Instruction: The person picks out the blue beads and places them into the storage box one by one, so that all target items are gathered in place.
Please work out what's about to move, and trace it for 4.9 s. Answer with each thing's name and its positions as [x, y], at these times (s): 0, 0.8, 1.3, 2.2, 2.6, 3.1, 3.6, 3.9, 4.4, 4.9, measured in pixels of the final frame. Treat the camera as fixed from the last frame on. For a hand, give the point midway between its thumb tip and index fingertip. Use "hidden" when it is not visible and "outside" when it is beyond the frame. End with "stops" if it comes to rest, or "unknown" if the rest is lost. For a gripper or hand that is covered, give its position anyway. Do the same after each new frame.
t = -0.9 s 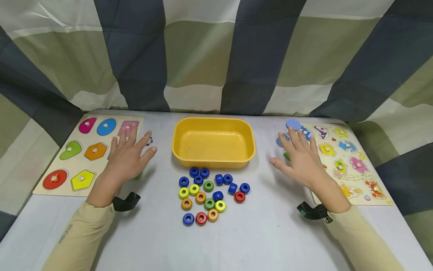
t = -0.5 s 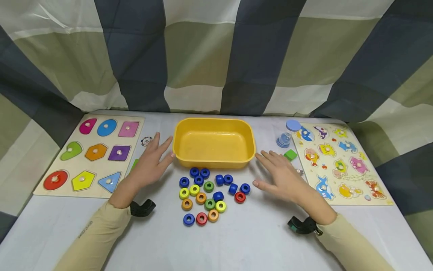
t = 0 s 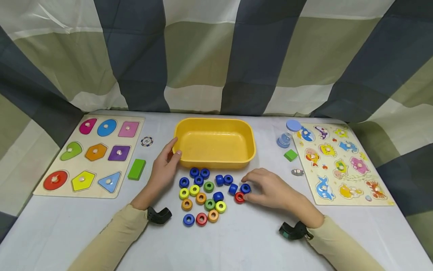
blue bead: [246, 188] [241, 180] [204, 147] [187, 152] stops
blue bead: [189, 220] [189, 220] [189, 220] [189, 220] [189, 220] [189, 220] [188, 223] [187, 223] [203, 153] [198, 143]
right hand: [245, 186] [242, 178] [207, 148] [204, 147] [232, 170] [202, 205] [191, 223] [190, 222] [204, 156] [200, 142]

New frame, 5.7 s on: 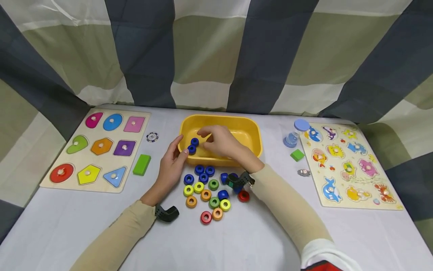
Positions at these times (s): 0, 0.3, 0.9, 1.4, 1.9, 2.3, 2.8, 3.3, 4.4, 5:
blue bead: [233, 177] [233, 177] [233, 177] [233, 178] [234, 178] [223, 151] [206, 146] [199, 145] [195, 145] [195, 145]
right hand: [205, 140] [222, 159] [235, 173] [234, 177] [235, 177] [226, 152] [209, 145] [204, 143] [236, 178] [235, 185]

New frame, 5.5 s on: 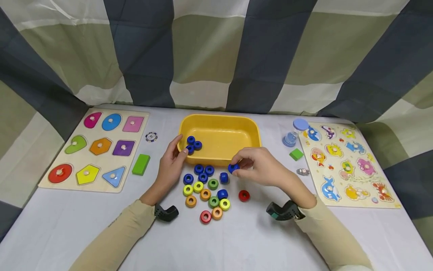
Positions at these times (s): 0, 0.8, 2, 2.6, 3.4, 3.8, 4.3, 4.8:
blue bead: [233, 168] [203, 145] [200, 147] stops
blue bead: [223, 194] [223, 194] [223, 194] [223, 194] [221, 194] [221, 193] [226, 162] [217, 139]
right hand: [236, 169] [208, 144] [226, 161] [225, 182] [220, 193] [221, 191] [226, 164] [219, 142]

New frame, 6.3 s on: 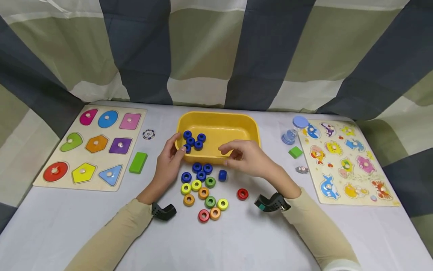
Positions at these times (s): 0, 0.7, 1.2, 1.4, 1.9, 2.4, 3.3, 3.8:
blue bead: [223, 175] [222, 176] [224, 178] [224, 178] [218, 179] [211, 144] [205, 144] [206, 145]
right hand: [225, 155] [222, 175] [224, 179] [225, 179] [221, 179] [215, 147] [212, 142] [211, 144]

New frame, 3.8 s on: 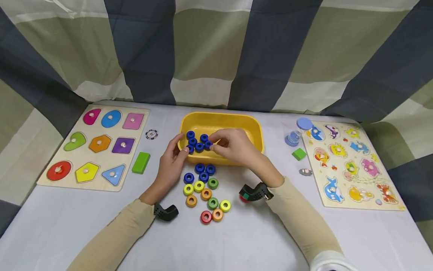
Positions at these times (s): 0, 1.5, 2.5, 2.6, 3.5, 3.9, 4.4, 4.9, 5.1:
blue bead: [189, 178] [188, 178] [189, 179] [190, 176] [221, 137] [217, 139] stops
right hand: [214, 145] [192, 176] [192, 177] [192, 174] [224, 139] [221, 140] [221, 140] [227, 144] [224, 156]

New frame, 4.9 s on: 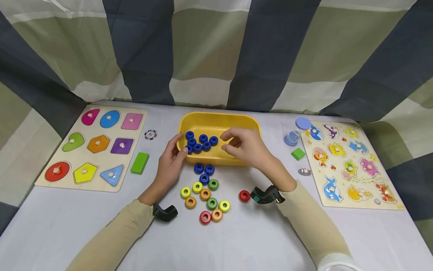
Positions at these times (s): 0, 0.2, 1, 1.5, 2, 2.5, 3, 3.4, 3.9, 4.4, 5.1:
blue bead: [209, 169] [209, 169] [209, 170] [211, 175] [213, 177] [213, 177] [221, 147] [221, 139] [216, 143] stops
right hand: [226, 144] [223, 156] [216, 170] [218, 176] [217, 179] [216, 179] [223, 152] [224, 142] [221, 146] [222, 143] [208, 171]

